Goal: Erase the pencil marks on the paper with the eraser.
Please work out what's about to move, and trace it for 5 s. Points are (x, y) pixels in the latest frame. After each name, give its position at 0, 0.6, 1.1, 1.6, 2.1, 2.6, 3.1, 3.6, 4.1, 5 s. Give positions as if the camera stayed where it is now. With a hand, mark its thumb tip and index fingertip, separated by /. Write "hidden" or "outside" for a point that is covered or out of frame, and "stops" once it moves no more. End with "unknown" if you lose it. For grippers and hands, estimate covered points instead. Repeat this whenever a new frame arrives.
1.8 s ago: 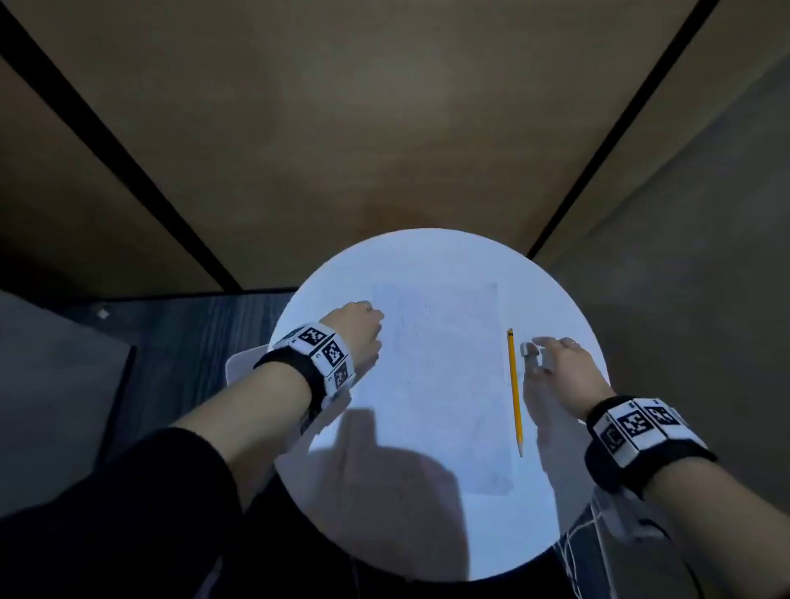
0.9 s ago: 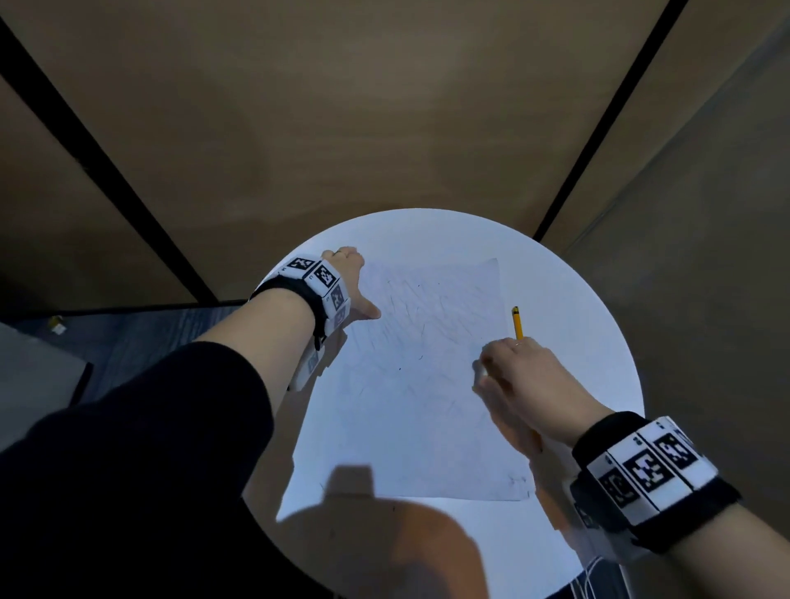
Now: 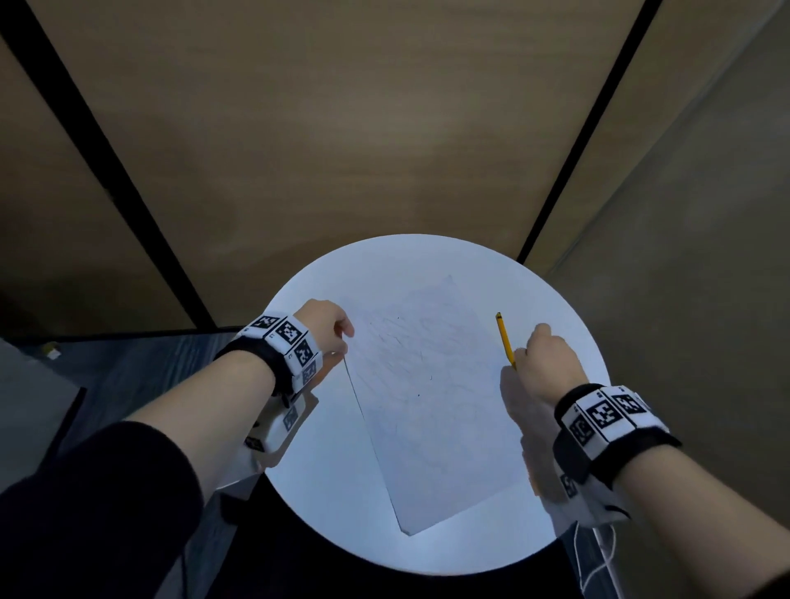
white paper sheet with pencil marks: (438, 398) (452, 403) (499, 418) (487, 416) stops
yellow pencil: (513, 366) (519, 350) (426, 290) (421, 297) stops
small white eraser: hidden hidden hidden hidden (397, 333) (383, 336) (383, 329) (383, 324) (383, 326) (384, 332)
left hand: (346, 343)/(349, 332) (359, 346)/(360, 344) (396, 353)/(396, 358) (379, 332)/(371, 328) (377, 337)/(370, 333) (390, 354)/(371, 335) (392, 353)/(373, 334) (391, 349)/(372, 330) (389, 354)/(370, 332) (391, 350)/(377, 329)
right hand: (522, 350)/(533, 350) (519, 345)/(531, 354) (431, 283)/(431, 285) (426, 295)/(429, 294) (391, 341)/(392, 329) (379, 344)/(384, 333) (381, 338)/(385, 328) (380, 331)/(383, 326) (383, 334)/(384, 327) (384, 339)/(385, 330)

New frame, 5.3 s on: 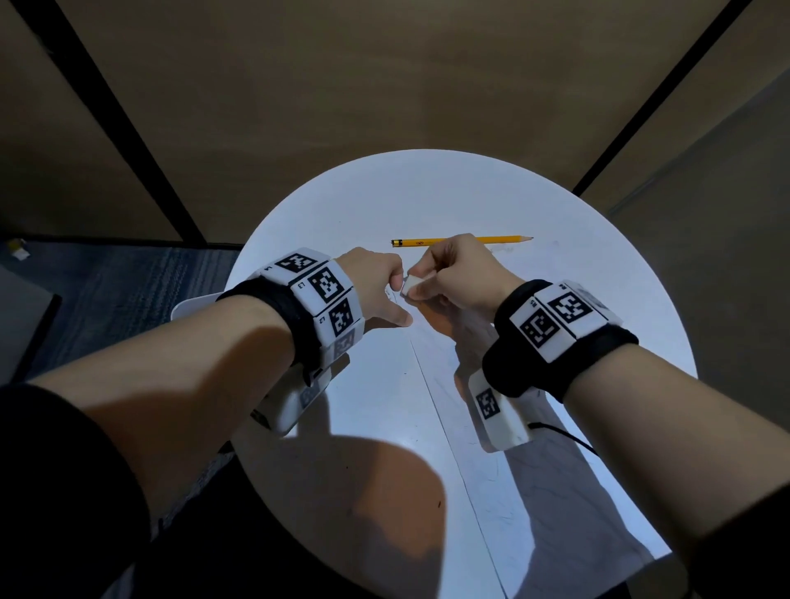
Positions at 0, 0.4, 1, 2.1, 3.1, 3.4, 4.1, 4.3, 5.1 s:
small white eraser: (411, 287) (416, 286) (413, 285) (414, 295) (418, 312) (415, 301) (426, 334) (419, 304) (421, 329)
left hand: (417, 311)/(397, 284) (416, 312)/(398, 286) (415, 310)/(398, 285) (414, 316)/(396, 287) (415, 332)/(397, 291) (407, 308)/(398, 288) (408, 291)/(397, 282) stops
right hand: (410, 296)/(414, 286) (413, 296)/(415, 286) (409, 295)/(413, 285) (409, 302)/(414, 291) (417, 315)/(416, 304) (410, 307)/(410, 291) (427, 339)/(421, 334) (416, 311)/(423, 304) (424, 342)/(421, 334)

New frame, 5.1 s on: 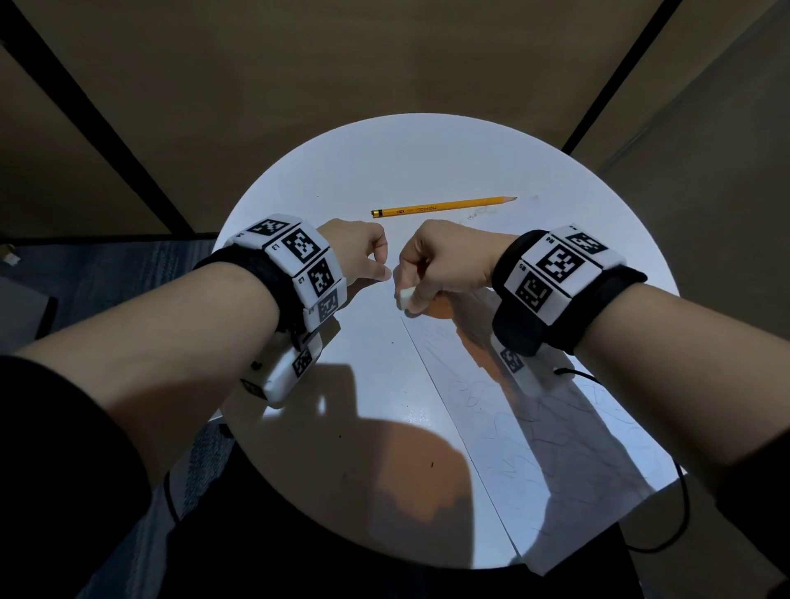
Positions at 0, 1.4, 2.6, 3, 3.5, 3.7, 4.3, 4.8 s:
small white eraser: (406, 298) (408, 253) (400, 240) (400, 238) (428, 247) (419, 250) (413, 262) (408, 270)
left hand: (392, 263)/(379, 253) (405, 297)/(379, 264) (403, 297)/(369, 263) (405, 298)/(370, 262) (406, 301)/(389, 261) (406, 298)/(383, 279) (415, 309)/(386, 276) (414, 313)/(383, 282)
right hand: (410, 310)/(406, 302) (404, 258)/(408, 253) (399, 245)/(411, 248) (401, 246)/(410, 246) (424, 253)/(429, 247) (415, 253)/(416, 248) (409, 263)/(407, 253) (414, 258)/(409, 261)

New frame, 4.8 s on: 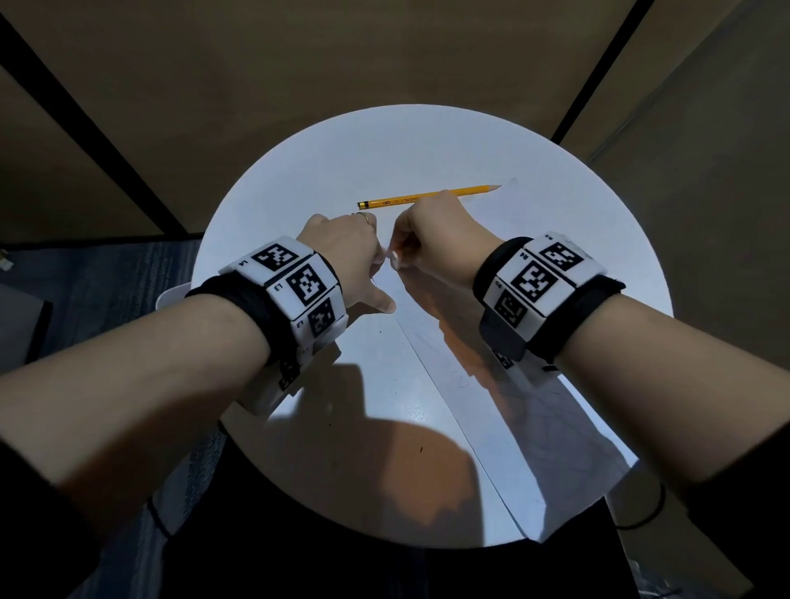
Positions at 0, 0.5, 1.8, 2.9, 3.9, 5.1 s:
small white eraser: (395, 259) (419, 236) (405, 239) (403, 246) (406, 246) (399, 247)
left hand: (402, 302)/(371, 273) (402, 291)/(370, 270) (401, 291)/(389, 251) (403, 307)/(388, 253) (416, 294)/(385, 266) (412, 299)/(373, 274)
right hand: (400, 248)/(395, 250) (412, 239)/(418, 236) (409, 236)/(404, 233) (407, 238)/(400, 235) (409, 244)/(408, 243) (409, 235)/(395, 239)

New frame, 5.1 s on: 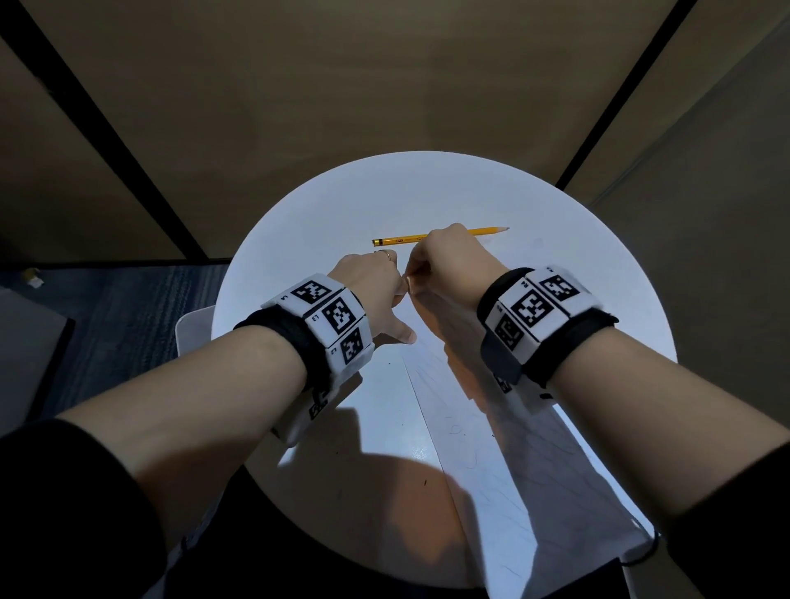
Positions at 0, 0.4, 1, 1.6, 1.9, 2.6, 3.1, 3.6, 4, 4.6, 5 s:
small white eraser: (409, 283) (420, 298) (415, 280) (416, 284) (427, 306) (427, 296) (410, 293) (406, 302) (400, 315) (398, 328) (402, 345)
left hand: (420, 333)/(384, 308) (419, 336)/(383, 311) (419, 334)/(381, 311) (421, 340)/(383, 312) (421, 346)/(385, 311) (423, 345)/(386, 310) (422, 346)/(387, 314) (421, 354)/(388, 316) (418, 359)/(389, 325) (402, 335)/(396, 312) (406, 309)/(398, 294)
right hand: (419, 272)/(405, 276) (428, 292)/(418, 296) (417, 277)/(413, 276) (421, 277)/(414, 276) (439, 302)/(430, 305) (434, 290)/(427, 292) (411, 288)/(410, 289) (409, 292)/(407, 293) (403, 304)/(400, 304) (402, 320)/(401, 318) (409, 334)/(405, 337)

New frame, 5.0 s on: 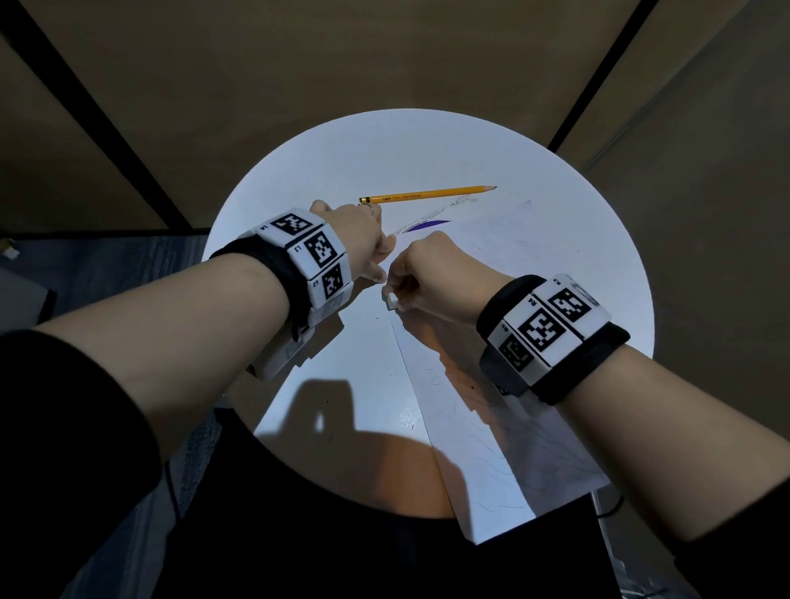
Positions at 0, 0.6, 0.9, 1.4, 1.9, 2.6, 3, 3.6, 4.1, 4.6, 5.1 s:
small white eraser: (391, 300) (398, 302) (403, 313) (409, 329) (408, 329) (419, 346) (418, 343) (419, 349) (416, 340) (434, 350) (401, 275)
left hand: (395, 266)/(387, 253) (396, 279)/(387, 251) (397, 283)/(385, 254) (406, 305)/(379, 259) (404, 310)/(381, 258) (404, 320)/(384, 253) (405, 325)/(387, 248) (406, 326)/(386, 253) (404, 326)/(387, 250) (408, 322)/(390, 242) (411, 332)/(394, 243)
right hand: (398, 289)/(394, 292) (403, 293)/(398, 294) (400, 306)/(401, 307) (413, 321)/(406, 323) (405, 324)/(404, 321) (422, 338)/(420, 341) (419, 336)/(415, 336) (433, 330)/(418, 338) (420, 332)/(413, 327) (437, 347)/(429, 341) (399, 267)/(399, 268)

